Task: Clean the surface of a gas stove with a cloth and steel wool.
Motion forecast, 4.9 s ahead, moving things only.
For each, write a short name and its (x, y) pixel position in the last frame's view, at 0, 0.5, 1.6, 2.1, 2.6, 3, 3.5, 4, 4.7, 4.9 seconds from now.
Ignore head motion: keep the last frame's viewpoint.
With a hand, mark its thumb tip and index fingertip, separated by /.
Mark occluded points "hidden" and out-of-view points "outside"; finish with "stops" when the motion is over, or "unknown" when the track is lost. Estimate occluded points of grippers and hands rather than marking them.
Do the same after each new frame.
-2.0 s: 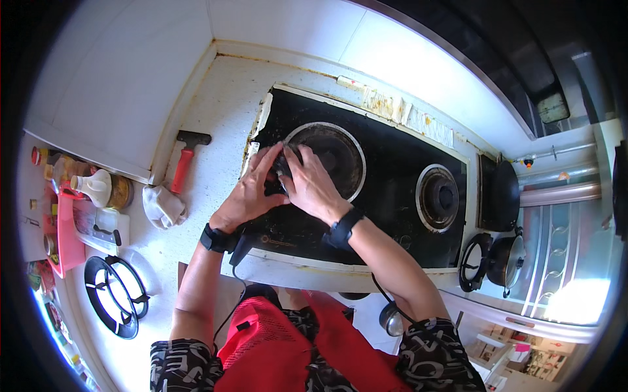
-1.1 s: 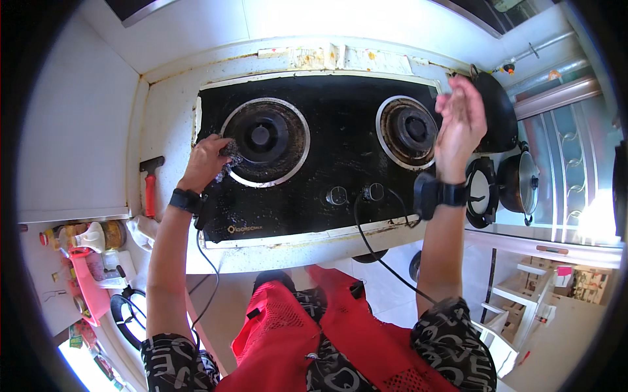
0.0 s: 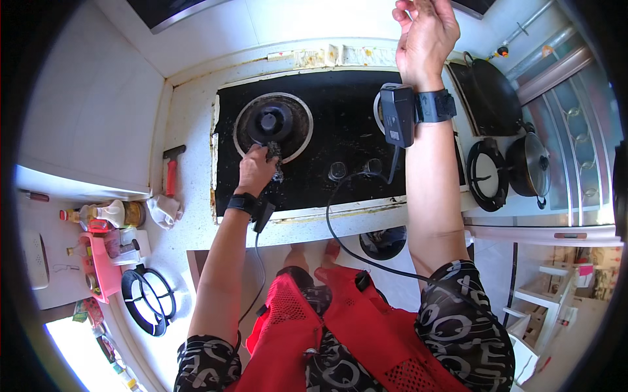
white cloth: (164, 210) (164, 210) (168, 209) (241, 197) (255, 243) (273, 260) (266, 242) (255, 246) (224, 278) (202, 235)
left hand: (275, 159)/(267, 153) (278, 173)/(258, 154) (160, 215)/(165, 204) (220, 194)/(238, 174) (228, 238)/(251, 205) (260, 266)/(280, 219) (262, 257)/(275, 224) (256, 258)/(267, 231) (220, 289)/(239, 256) (199, 239)/(207, 208)
right hand: outside (395, 1)/outside (208, 31)/(208, 26) (179, 46)/(178, 47) (237, 49)/(237, 51) (247, 46)/(241, 42) (196, 22)/(192, 24) outside outside (458, 27)/(452, 22)

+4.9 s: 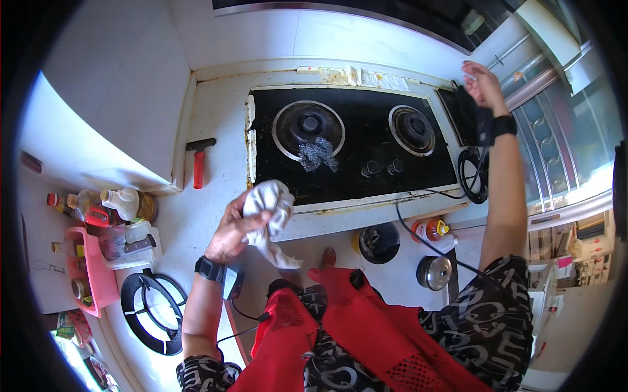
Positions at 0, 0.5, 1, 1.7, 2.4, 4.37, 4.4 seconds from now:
white cloth: (269, 216) (347, 171) (422, 171) (430, 100) (417, 110) (411, 179) (407, 180)
left hand: (270, 218)/(272, 189) (325, 145)/(343, 142) (420, 156)/(420, 160) (373, 189)/(371, 192) (388, 186)/(380, 186) (365, 188)/(367, 183) (366, 189)/(369, 184)
right hand: (467, 67)/(463, 63) (357, 210)/(366, 162) (435, 173)/(423, 159) (428, 103)/(431, 91) (422, 118)/(418, 107) (405, 191)/(413, 178) (399, 193)/(407, 179)

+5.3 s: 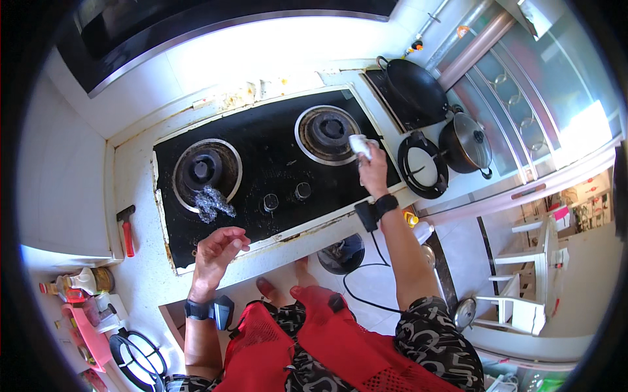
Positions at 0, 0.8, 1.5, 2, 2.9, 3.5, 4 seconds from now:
white cloth: (360, 147) (326, 111) (367, 148) (315, 169) (330, 167) (361, 116) (324, 112)
left hand: (240, 242)/(243, 231) (246, 227)/(245, 221) (260, 222)/(261, 214) (252, 243)/(252, 232) (244, 233)/(246, 221) (242, 222)/(242, 212) (241, 225)/(240, 217)
right hand: (360, 155)/(367, 142) (333, 115)/(325, 109) (372, 145)/(363, 140) (315, 167)/(310, 157) (335, 185)/(340, 150) (366, 115)/(372, 107) (326, 109)/(325, 107)

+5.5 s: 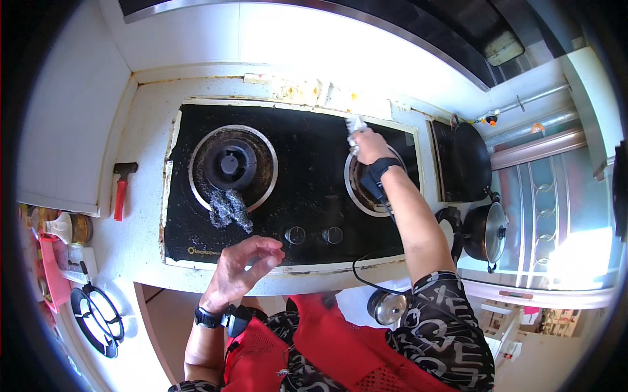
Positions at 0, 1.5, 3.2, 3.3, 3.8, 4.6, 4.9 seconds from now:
white cloth: (355, 132) (355, 203) (348, 204) (347, 202) (339, 153) (364, 214) (341, 219)
left hand: (276, 262)/(279, 247) (349, 198)/(361, 194) (343, 201)/(358, 193) (340, 197)/(354, 189) (334, 158)/(341, 146) (353, 209)/(367, 197) (332, 187)/(342, 166)
right hand: (359, 148)/(354, 140) (366, 210)/(370, 199) (354, 206)/(357, 201) (351, 202)/(353, 198) (345, 158)/(346, 154) (374, 218)/(375, 201) (355, 229)/(351, 206)

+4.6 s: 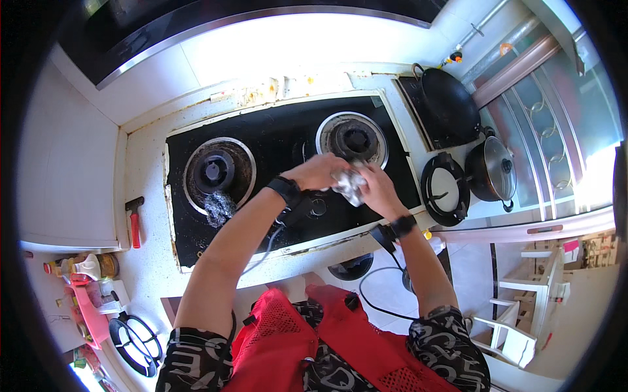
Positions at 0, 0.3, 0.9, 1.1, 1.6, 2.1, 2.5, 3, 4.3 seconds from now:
steel wool scrubber: (220, 208) (220, 208) (224, 208) (232, 204) (202, 222) (185, 246) (185, 249) (167, 248) hidden
white cloth: (348, 184) (330, 195) (299, 141) (293, 142) (298, 135) (248, 123) (205, 132) (173, 185) (242, 194)
left hand: (335, 182)/(347, 167) (300, 164)/(304, 143) (223, 222)/(214, 194) (246, 218)/(229, 190) (203, 232)/(191, 209) (187, 258)/(174, 235) (186, 259)/(172, 237) (167, 259)/(154, 239) (192, 223)/(180, 198)
right hand: (360, 186)/(355, 168) (346, 202)/(335, 180) (308, 145)/(305, 132) (290, 155)/(296, 130) (297, 136)/(304, 125) (248, 128)/(257, 120) (204, 133)/(207, 130) (181, 186)/(179, 184) (252, 171)/(246, 165)

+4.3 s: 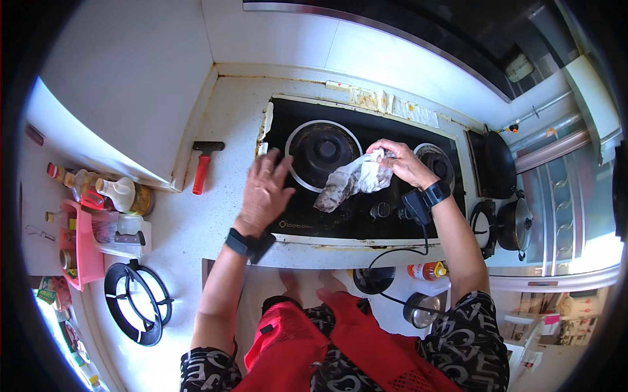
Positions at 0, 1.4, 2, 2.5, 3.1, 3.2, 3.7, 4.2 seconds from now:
white cloth: (355, 178) (370, 174) (319, 111) (333, 123) (335, 121) (314, 121) (325, 129) (361, 130)
left hand: (288, 189)/(291, 159) (362, 177)/(371, 153) (316, 217)/(308, 196) (315, 222)/(309, 202) (312, 224)/(307, 205) stops
right hand: (375, 161)/(370, 155) (381, 162)/(368, 160) (329, 119)/(312, 103) (341, 128)/(328, 125) (342, 127)/(328, 107) (322, 124)/(308, 113) (331, 132)/(321, 129) (356, 129)/(350, 121)

